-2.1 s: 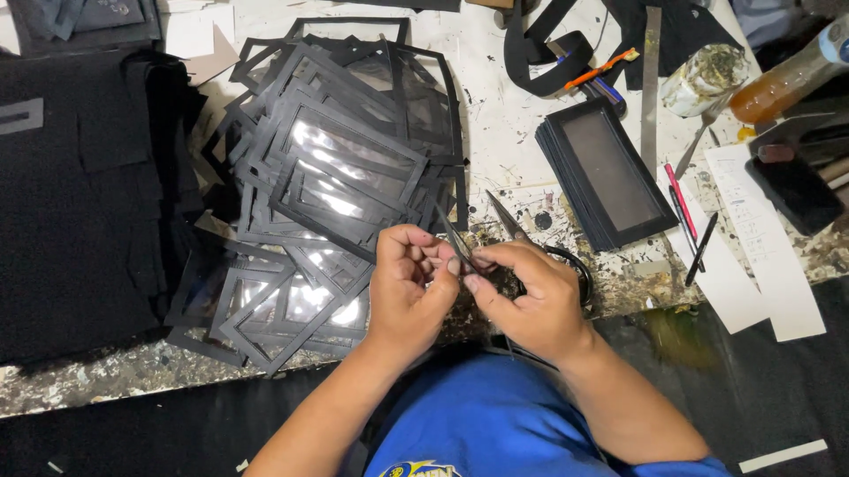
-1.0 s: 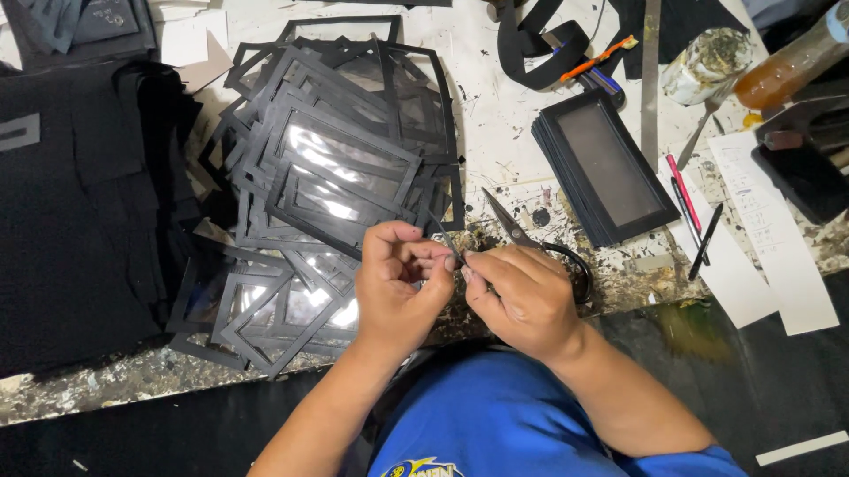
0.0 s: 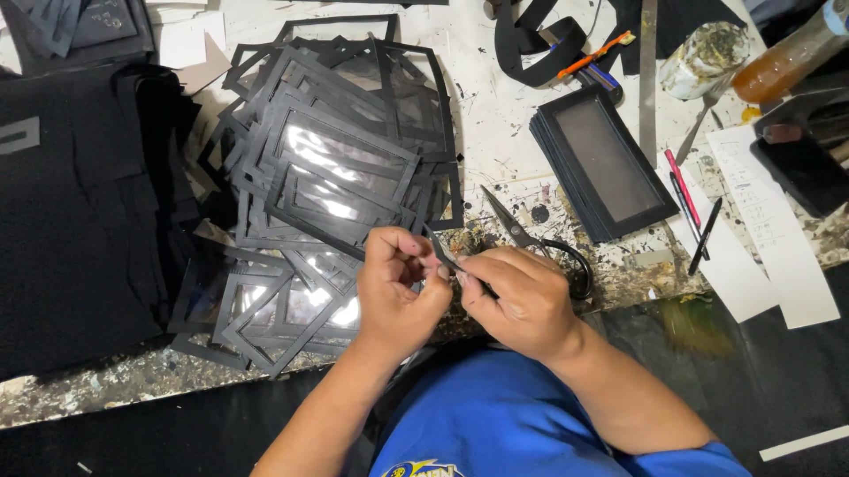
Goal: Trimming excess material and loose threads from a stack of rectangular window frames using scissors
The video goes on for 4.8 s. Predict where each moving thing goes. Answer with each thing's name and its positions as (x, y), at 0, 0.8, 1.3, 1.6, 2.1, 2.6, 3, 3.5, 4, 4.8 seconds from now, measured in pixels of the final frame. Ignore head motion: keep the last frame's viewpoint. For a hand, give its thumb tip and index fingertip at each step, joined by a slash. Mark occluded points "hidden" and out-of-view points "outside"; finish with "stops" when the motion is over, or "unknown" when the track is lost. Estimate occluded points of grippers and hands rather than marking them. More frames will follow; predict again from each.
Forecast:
black-bordered clear window frame: (462, 276) (481, 295) (485, 304) (472, 282) (457, 272) (456, 275) (458, 279) (462, 268) (478, 259) (473, 267)
left hand: (440, 267)/(412, 250) (441, 270)/(417, 248) (440, 270)/(422, 252) (442, 273)/(427, 255) (459, 281)/(454, 273) (470, 298)/(459, 289) (435, 267)/(422, 222) (419, 261)/(417, 253) (430, 279)/(434, 272) (428, 285)/(433, 280)
right hand: (465, 268)/(457, 273) (473, 261)/(474, 258) (482, 263)/(481, 259) (481, 261)/(484, 253) (481, 257)/(485, 254) (480, 256)/(482, 252) (483, 258)/(473, 253) (468, 292)/(478, 283) (475, 276)/(477, 286) (508, 273)/(492, 269)

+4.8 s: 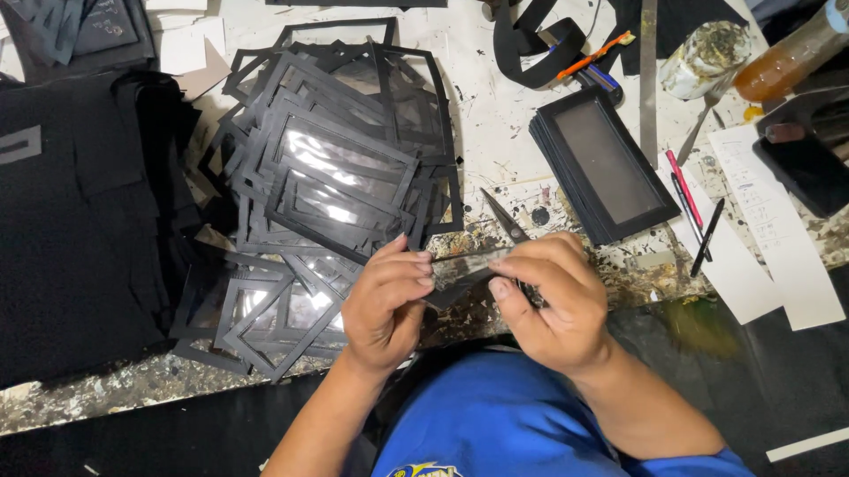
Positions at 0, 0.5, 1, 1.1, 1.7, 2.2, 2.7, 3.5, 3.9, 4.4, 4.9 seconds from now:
black-bordered clear window frame: (471, 273) (458, 301) (460, 299) (459, 299) (462, 290) (468, 282) (465, 283) (487, 266) (491, 256) (433, 264) (397, 184)
left hand: (427, 291)/(432, 286) (436, 302)/(443, 295) (438, 307)/(446, 300) (436, 308)/(446, 300) (438, 292)/(444, 289) (435, 285)/(441, 282) (437, 288)/(439, 282) (435, 297)/(436, 291) (439, 306)/(443, 303) (438, 299)/(442, 302) (391, 233)/(385, 206)
right hand: (506, 280)/(489, 275) (477, 310)/(454, 296) (479, 296)/(475, 299) (481, 290)/(474, 294) (482, 268)/(476, 270) (467, 289)/(476, 289) (458, 294)/(466, 302) (469, 289)/(473, 296) (476, 294)/(477, 305) (472, 264)/(471, 279) (412, 219)/(416, 226)

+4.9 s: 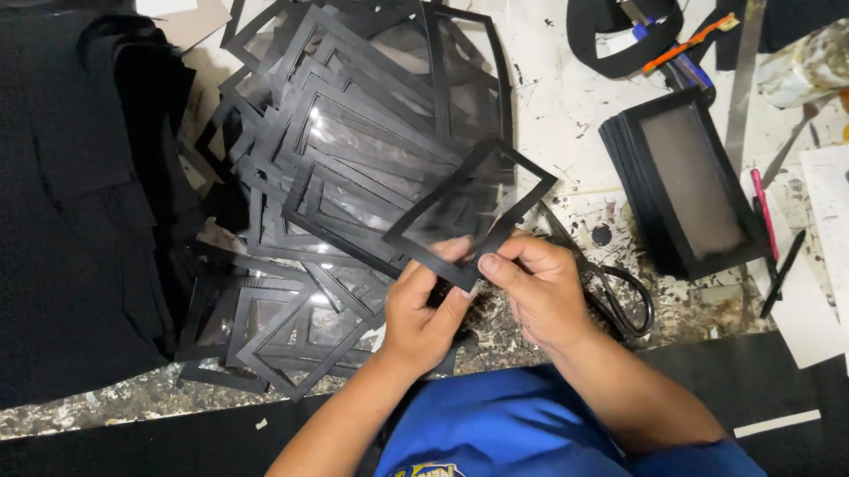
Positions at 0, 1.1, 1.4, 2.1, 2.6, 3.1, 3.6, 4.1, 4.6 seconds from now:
black-bordered clear window frame: (471, 215) (663, 294) (652, 337) (673, 346) (512, 388) (581, 461) (575, 451) (563, 447) (554, 443)
left hand: (469, 283)/(460, 247) (547, 379)/(551, 366) (550, 393)/(558, 379) (541, 422)/(539, 428) (532, 421)/(531, 433) (539, 420)/(542, 425) (528, 419)/(530, 412) (533, 423)/(532, 416) (527, 412)/(527, 406)
right hand: (484, 255)/(488, 264) (622, 343)/(605, 323) (615, 360)/(606, 338) (611, 402)/(592, 381) (574, 423)/(560, 411) (587, 419)/(563, 399) (576, 432)/(555, 408) (575, 398)/(558, 393) (568, 383)/(556, 395)

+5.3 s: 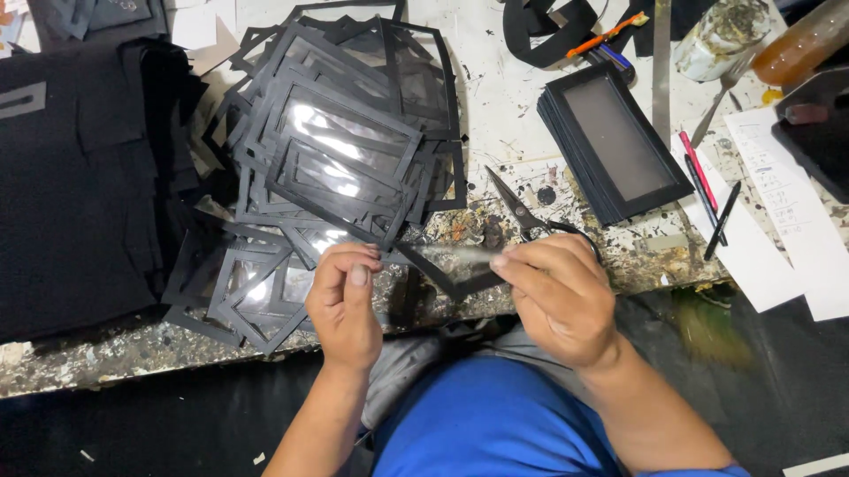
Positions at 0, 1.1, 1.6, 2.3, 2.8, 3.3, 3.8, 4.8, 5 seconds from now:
black-bordered clear window frame: (455, 268) (433, 228) (438, 228) (424, 231) (411, 234) (376, 220) (371, 226) (389, 234) (396, 234)
black-handled scissors: (536, 225) (536, 225) (536, 225) (536, 225) (532, 232) (564, 268) (519, 299) (523, 292) (546, 250)
left hand: (358, 265)/(379, 268) (446, 284)/(439, 245) (461, 292)/(449, 252) (451, 288)/(436, 250) (440, 279)/(416, 238) (421, 263)/(390, 222) (429, 268)/(393, 231) stops
right hand: (512, 267)/(490, 266) (476, 279)/(464, 280) (484, 275)/(473, 280) (492, 260)/(485, 257) (542, 270)/(556, 246) (551, 314)/(565, 307) (502, 326)/(549, 303) (498, 322)/(537, 305) (535, 279)/(553, 265)

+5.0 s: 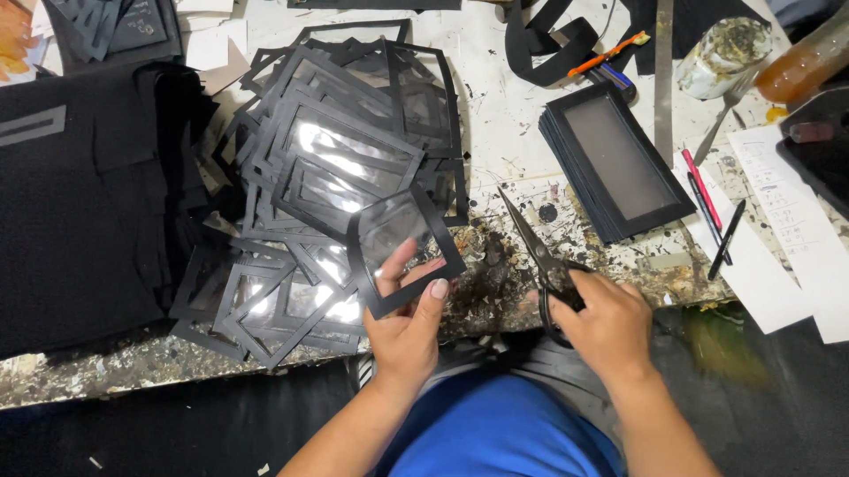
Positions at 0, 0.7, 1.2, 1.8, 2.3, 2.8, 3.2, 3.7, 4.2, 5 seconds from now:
black-bordered clear window frame: (403, 248) (505, 284) (514, 331) (500, 336) (484, 327) (475, 336) (467, 327) (462, 310) (460, 329) (448, 304)
black-handled scissors: (547, 265) (562, 247) (562, 247) (562, 247) (562, 247) (562, 247) (562, 247) (562, 247) (562, 247) (564, 271)
left hand: (439, 284)/(406, 246) (477, 343)/(407, 285) (463, 293)/(492, 268) (470, 303)/(503, 292) (460, 299)/(489, 286) (463, 310)/(488, 300) (457, 300)/(481, 291) (474, 331)/(480, 271) (468, 299)/(461, 295) (424, 269)/(422, 270)
right hand: (542, 293)/(560, 279) (536, 283)/(518, 284) (525, 325)/(552, 228) (517, 285)/(506, 228) (522, 265)/(517, 262) (504, 280)/(497, 270) (495, 315)/(496, 256) (489, 304)/(484, 317) (519, 248)/(518, 261) (562, 307)/(579, 292)

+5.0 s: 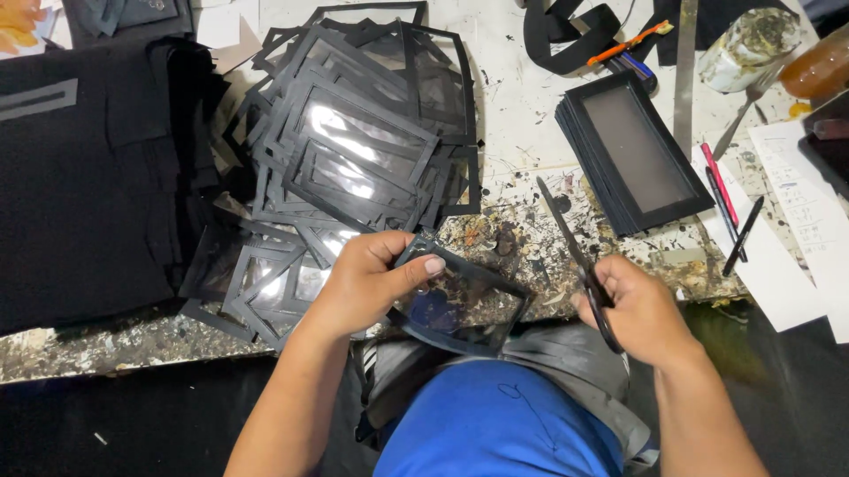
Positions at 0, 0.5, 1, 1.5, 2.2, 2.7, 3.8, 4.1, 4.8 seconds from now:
black-bordered clear window frame: (458, 299) (467, 296) (462, 305) (456, 321) (453, 320) (448, 327) (451, 330) (452, 337) (447, 341)
black-handled scissors: (584, 269) (557, 313) (551, 337) (532, 342) (529, 344) (524, 346) (532, 357) (532, 353) (529, 325)
left hand: (435, 263)/(432, 264) (447, 261)/(414, 283) (459, 278)/(444, 290) (464, 287)/(419, 302) (462, 289)/(444, 300) (460, 295)/(408, 301) (469, 302)/(425, 308) (468, 308)/(425, 310) (464, 313)/(424, 315)
right hand: (570, 306)/(587, 291) (540, 345)/(566, 312) (545, 376)/(552, 360) (560, 377)/(540, 350) (559, 376)/(539, 357) (548, 375)/(541, 354) (566, 386)/(537, 368) (551, 383)/(534, 358) (521, 336)/(571, 309)

